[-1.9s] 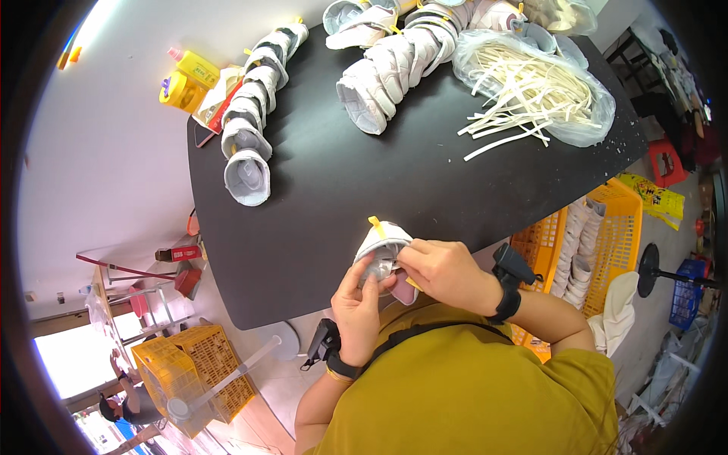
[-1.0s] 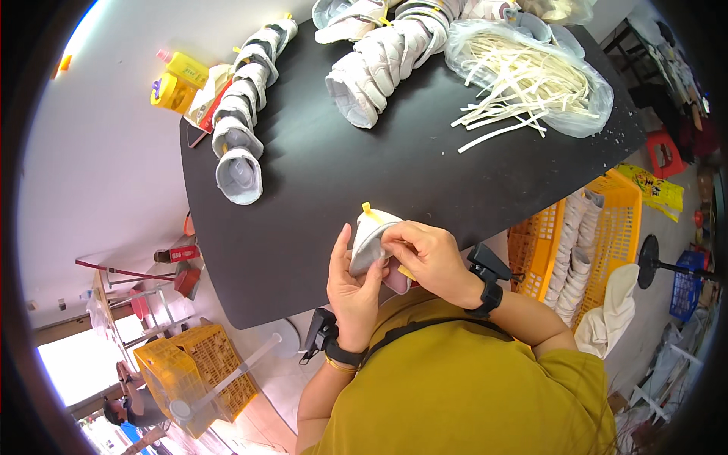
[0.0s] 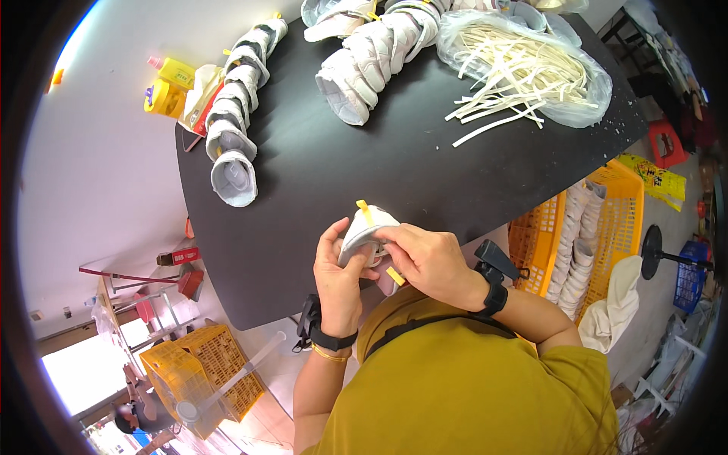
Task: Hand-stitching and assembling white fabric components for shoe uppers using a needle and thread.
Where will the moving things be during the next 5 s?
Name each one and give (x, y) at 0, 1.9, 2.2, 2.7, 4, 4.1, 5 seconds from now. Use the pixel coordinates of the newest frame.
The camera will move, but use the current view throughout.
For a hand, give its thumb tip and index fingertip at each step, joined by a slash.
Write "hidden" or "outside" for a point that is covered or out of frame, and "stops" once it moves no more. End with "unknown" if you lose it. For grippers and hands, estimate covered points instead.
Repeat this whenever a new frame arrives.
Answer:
white shoe upper with yellow tabs: (367, 239) (369, 257) (370, 249) (359, 251) (374, 241) (370, 238) (361, 231)
left hand: (364, 249)/(349, 221) (370, 276)/(375, 248) (375, 280)/(374, 252) (356, 271)/(362, 252) (374, 256)/(373, 238) (374, 253)/(371, 239) (364, 241)/(362, 226)
right hand: (388, 251)/(379, 238) (418, 280)/(411, 280) (413, 273)/(403, 267) (395, 264)/(381, 254) (395, 248)/(387, 232) (396, 249)/(385, 226) (384, 240)/(374, 225)

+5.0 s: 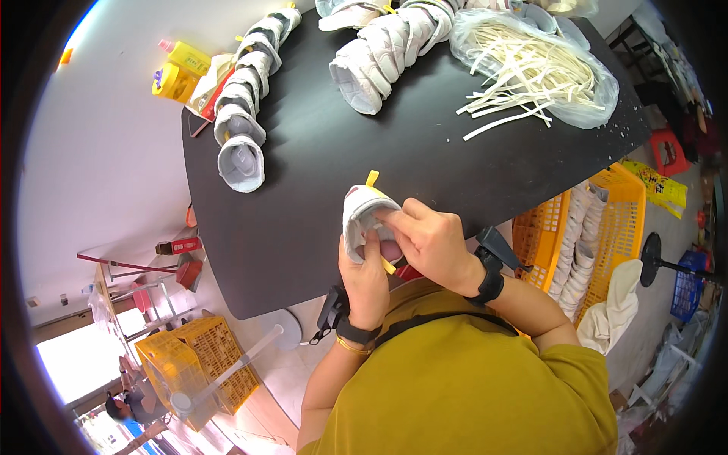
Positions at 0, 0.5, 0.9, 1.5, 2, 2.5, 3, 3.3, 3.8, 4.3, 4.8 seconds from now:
white shoe upper with yellow tabs: (369, 221) (371, 220) (370, 220) (372, 218) (370, 218) (363, 227) (388, 246) (382, 254) (375, 260) (378, 257) (377, 243)
wooden-handled needle tool: hidden hidden hidden hidden hidden hidden (443, 231) (433, 231) (429, 232) (425, 233) (439, 224)
left hand: (371, 231)/(369, 216) (377, 231)/(377, 218) (375, 227)/(375, 212) (378, 224)/(377, 211) (375, 226)/(373, 209) (345, 232)/(363, 218) (343, 267)/(339, 229) (355, 271)/(362, 243) (339, 262)/(353, 233) (350, 259)/(358, 239) (358, 259)/(368, 243)
right hand: (392, 230)/(382, 215) (398, 229)/(384, 217) (400, 228)/(385, 216) (397, 228)/(388, 215) (400, 234)/(387, 219) (438, 248)/(436, 239) (424, 250)/(418, 238) (417, 247)/(409, 246) (409, 249)/(399, 252) (408, 250)/(400, 248) (417, 234)/(417, 227)

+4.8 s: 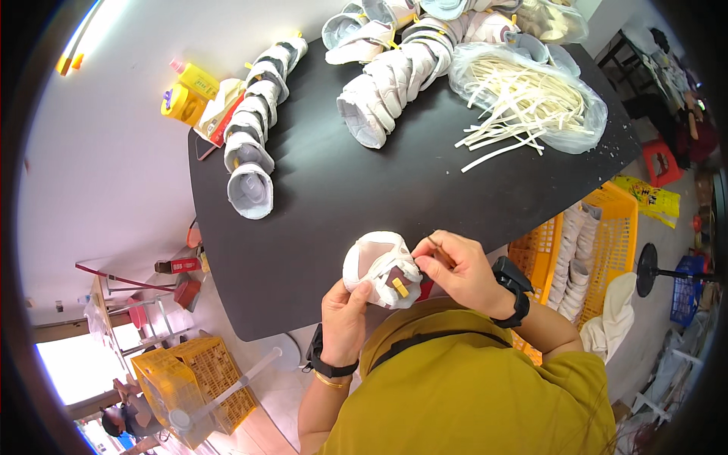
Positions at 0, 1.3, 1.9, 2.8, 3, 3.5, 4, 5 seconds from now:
wooden-handled needle tool: (440, 251) (400, 270) (389, 261) (410, 238) (430, 248) (414, 248) (421, 267) (418, 266)
left hand: (364, 284)/(373, 269) (379, 288)/(380, 269) (370, 277)/(377, 258) (355, 277)/(361, 256) (351, 276)/(350, 251) (369, 269)/(368, 256) (372, 270)/(374, 254) (391, 288)/(391, 270)
right hand: (420, 261)/(420, 254) (396, 285)/(399, 279) (384, 277)/(390, 269) (393, 258)/(394, 247) (409, 258)/(407, 237) (403, 275)/(396, 245) (408, 269)/(399, 260) (403, 279)/(394, 270)

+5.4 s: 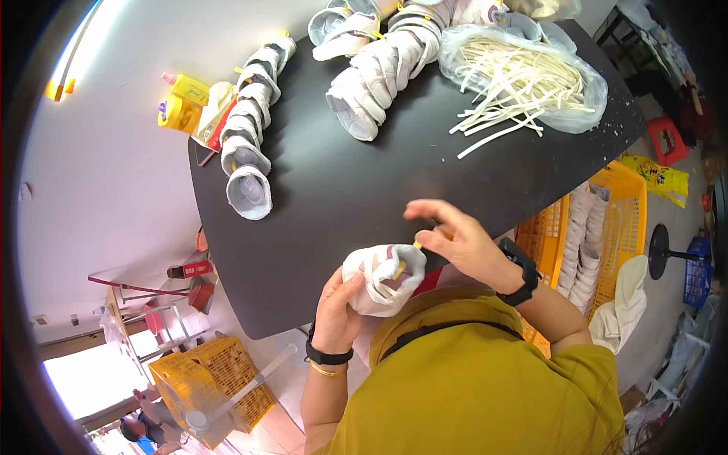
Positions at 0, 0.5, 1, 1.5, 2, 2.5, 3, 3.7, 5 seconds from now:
white shoe upper with yellow tabs: (383, 279) (371, 310) (266, 238) (253, 202) (244, 210) stops
white shoe upper with yellow tabs: (353, 114) (353, 114) (353, 114) (353, 114) (350, 141) (347, 171) (368, 237) (395, 263) (387, 258)
white shoe upper with yellow tabs: (364, 98) (364, 98) (364, 98) (364, 98) (368, 129) (377, 162) (354, 159) stops
wooden-handled needle tool: hidden hidden hidden hidden (392, 135) (404, 170) hidden hidden (417, 254)
flat white shoelace: (491, 138) (491, 138) (491, 138) (491, 138) (491, 138) (491, 138) (491, 138) (491, 138) (458, 211)
left hand: (356, 273)/(368, 254) (327, 290)/(348, 271) (258, 234)/(259, 237) (246, 200)/(237, 196) (336, 230)/(323, 200) (345, 204)/(342, 200) (343, 244)/(351, 232) (388, 265)/(394, 259) (384, 269)/(387, 256)
right hand: (416, 238)/(408, 222) (380, 297)/(350, 278) (381, 243)/(372, 223) (387, 169)/(390, 162) (387, 141)/(398, 139) (397, 176)/(391, 163) (393, 240)/(364, 187) (405, 247)/(408, 224) (406, 262)/(408, 260)

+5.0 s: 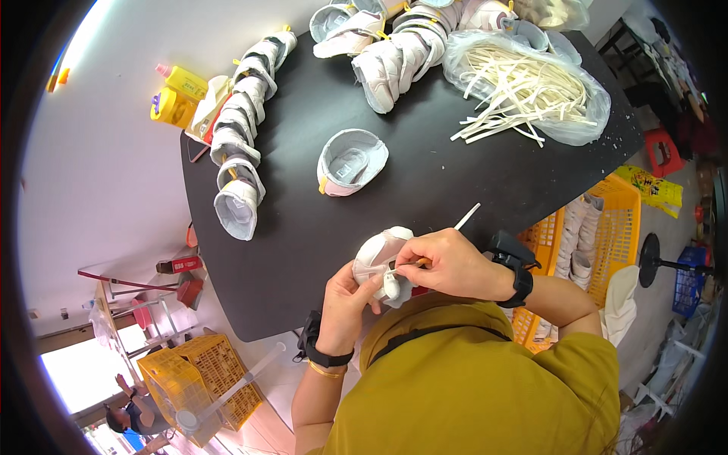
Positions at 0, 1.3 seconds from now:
flat white shoelace: (460, 224) (421, 245)
right hand: (402, 271)/(404, 268) (433, 278)/(424, 264)

